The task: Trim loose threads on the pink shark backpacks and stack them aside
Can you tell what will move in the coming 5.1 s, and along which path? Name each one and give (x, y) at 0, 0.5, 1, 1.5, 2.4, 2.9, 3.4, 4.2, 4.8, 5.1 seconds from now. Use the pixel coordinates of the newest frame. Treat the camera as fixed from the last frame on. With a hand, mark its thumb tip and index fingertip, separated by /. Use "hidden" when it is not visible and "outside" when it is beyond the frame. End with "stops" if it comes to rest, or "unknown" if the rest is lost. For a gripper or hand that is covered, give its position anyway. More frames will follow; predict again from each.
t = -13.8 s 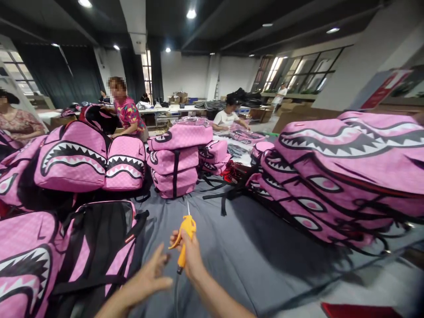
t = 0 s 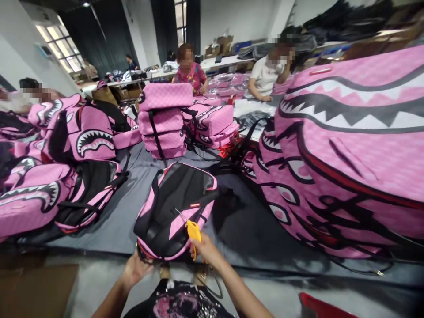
yellow air blow gun: (193, 232) (192, 221) (186, 192) (172, 206) (211, 198) (224, 205) (237, 213) (254, 212) (220, 230) (222, 231)
pink shark backpack: (175, 202) (174, 206) (174, 212) (177, 204) (175, 207) (180, 206) stops
right hand: (186, 236)/(189, 237) (191, 228)/(195, 227) (180, 191)/(189, 201) (169, 205)/(178, 213) (207, 205)/(215, 212) unknown

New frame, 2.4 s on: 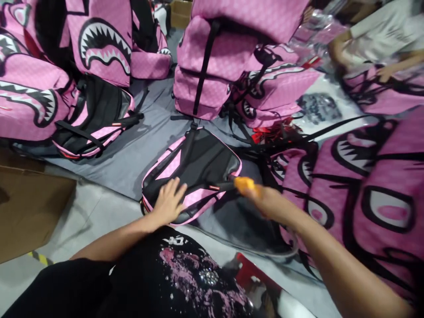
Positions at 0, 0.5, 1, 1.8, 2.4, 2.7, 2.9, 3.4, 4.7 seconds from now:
yellow air blow gun: (244, 185) (254, 197) (262, 208) (289, 218) (229, 211) (229, 212) (229, 213) (229, 212) hidden
left hand: (184, 204)/(185, 185) (188, 190)/(189, 196) (191, 206)/(201, 194) (202, 206)/(202, 190) (222, 180)/(224, 179) (224, 179)/(223, 180) (224, 178)/(222, 179) (224, 177)/(223, 179) (169, 171)/(178, 181)

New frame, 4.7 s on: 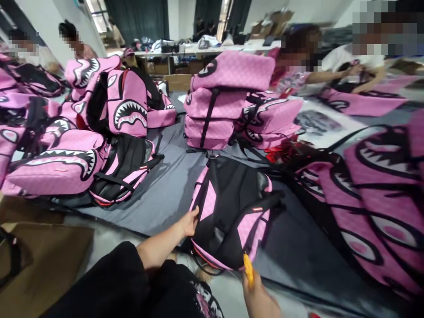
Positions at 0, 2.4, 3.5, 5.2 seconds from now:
pink shark backpack: (231, 212) (234, 193) (210, 191) (197, 196)
left hand: (199, 207)/(211, 217) (231, 229)/(227, 214) (227, 220)/(227, 213) (212, 190)/(201, 197)

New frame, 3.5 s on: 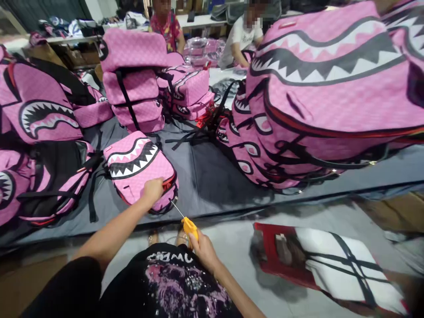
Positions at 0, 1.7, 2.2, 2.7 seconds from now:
yellow air blow gun: (190, 229) hidden (165, 213) (156, 206)
pink shark backpack: (140, 170) (118, 176) (120, 178) (126, 174)
left hand: (159, 186)/(161, 182) (126, 167)/(123, 176) (130, 164)/(129, 171) (136, 165)/(136, 170)
right hand: (188, 233)/(186, 235) (165, 187)/(170, 186) (163, 210)/(160, 225) (158, 200)/(153, 210)

